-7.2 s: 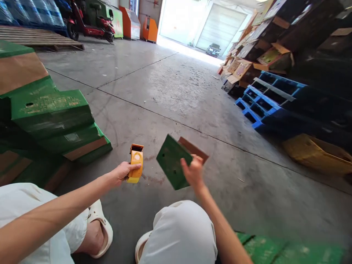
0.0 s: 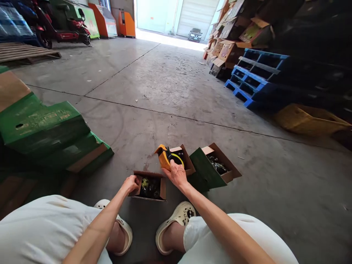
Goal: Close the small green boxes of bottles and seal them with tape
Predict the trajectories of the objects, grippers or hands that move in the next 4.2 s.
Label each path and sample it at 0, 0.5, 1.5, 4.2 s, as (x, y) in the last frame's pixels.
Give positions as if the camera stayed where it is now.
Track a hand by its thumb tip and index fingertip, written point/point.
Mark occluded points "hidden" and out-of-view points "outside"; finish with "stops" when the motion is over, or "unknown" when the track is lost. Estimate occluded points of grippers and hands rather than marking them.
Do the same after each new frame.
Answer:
yellow tape dispenser: (169, 159) (178, 155) (182, 161) (182, 161)
left hand: (136, 188)/(138, 184) (142, 186)/(148, 178) (134, 181)/(140, 173) (147, 192)/(147, 190)
right hand: (165, 168)/(169, 165) (172, 163)/(176, 160) (143, 193)/(143, 177) (156, 180)/(155, 180)

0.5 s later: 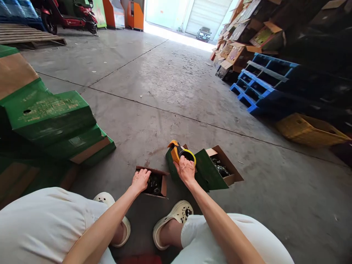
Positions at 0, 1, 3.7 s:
left hand: (143, 182)/(150, 175) (135, 177)/(142, 169) (148, 189)/(148, 187)
right hand: (175, 162)/(179, 160) (144, 189)/(145, 173) (158, 178)/(156, 178)

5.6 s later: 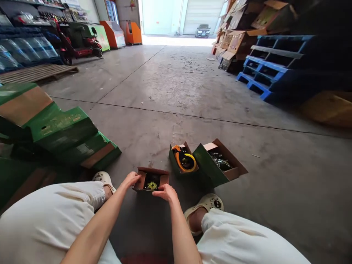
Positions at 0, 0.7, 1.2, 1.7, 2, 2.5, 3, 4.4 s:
left hand: (144, 175)/(140, 182) (143, 180)/(138, 173) (143, 182)/(138, 170) (142, 181)/(140, 168) (143, 182)/(147, 175) (153, 199)/(157, 178) (150, 189)/(156, 175) (148, 196)/(151, 176)
right hand: (154, 193)/(158, 189) (160, 179)/(168, 171) (159, 176)/(158, 174) (158, 187)/(156, 182) (158, 188)/(158, 179) (158, 191)/(156, 180) (159, 197)/(156, 173) (173, 165)/(180, 160)

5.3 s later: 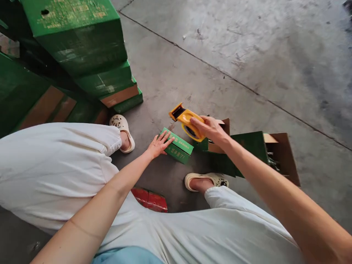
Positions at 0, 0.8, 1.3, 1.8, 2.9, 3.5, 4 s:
yellow tape dispenser: (188, 122) (177, 137) (178, 137) (180, 140) (175, 139) (178, 141) (178, 140)
left hand: (165, 152)/(174, 138) (159, 122)/(160, 130) (167, 127)/(163, 131) (155, 125)/(153, 128) (160, 132)/(160, 135) (164, 134)/(166, 135) (166, 147)/(170, 127)
right hand: (189, 117)/(191, 124) (179, 136)/(182, 141) (178, 134)/(180, 139) (181, 139)/(181, 143) (173, 137)/(180, 143) (174, 139)/(179, 144) (177, 137)/(181, 144)

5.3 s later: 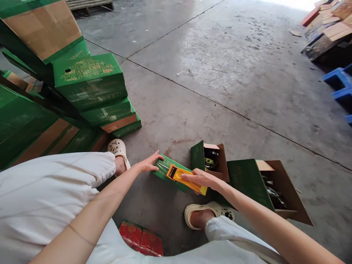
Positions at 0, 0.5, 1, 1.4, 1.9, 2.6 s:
yellow tape dispenser: (186, 179) (189, 179) (192, 183) (191, 182) (192, 184) (197, 188)
left hand: (159, 170)/(164, 160) (161, 181)/(167, 167) (162, 181)/(168, 166) (159, 179)/(173, 162) (167, 182)/(177, 164) (159, 182)/(170, 163)
right hand: (179, 176)/(192, 186) (183, 178)/(196, 189) (186, 182)/(202, 187) (182, 181)/(197, 187) (183, 182)/(195, 190) (190, 187)/(200, 190)

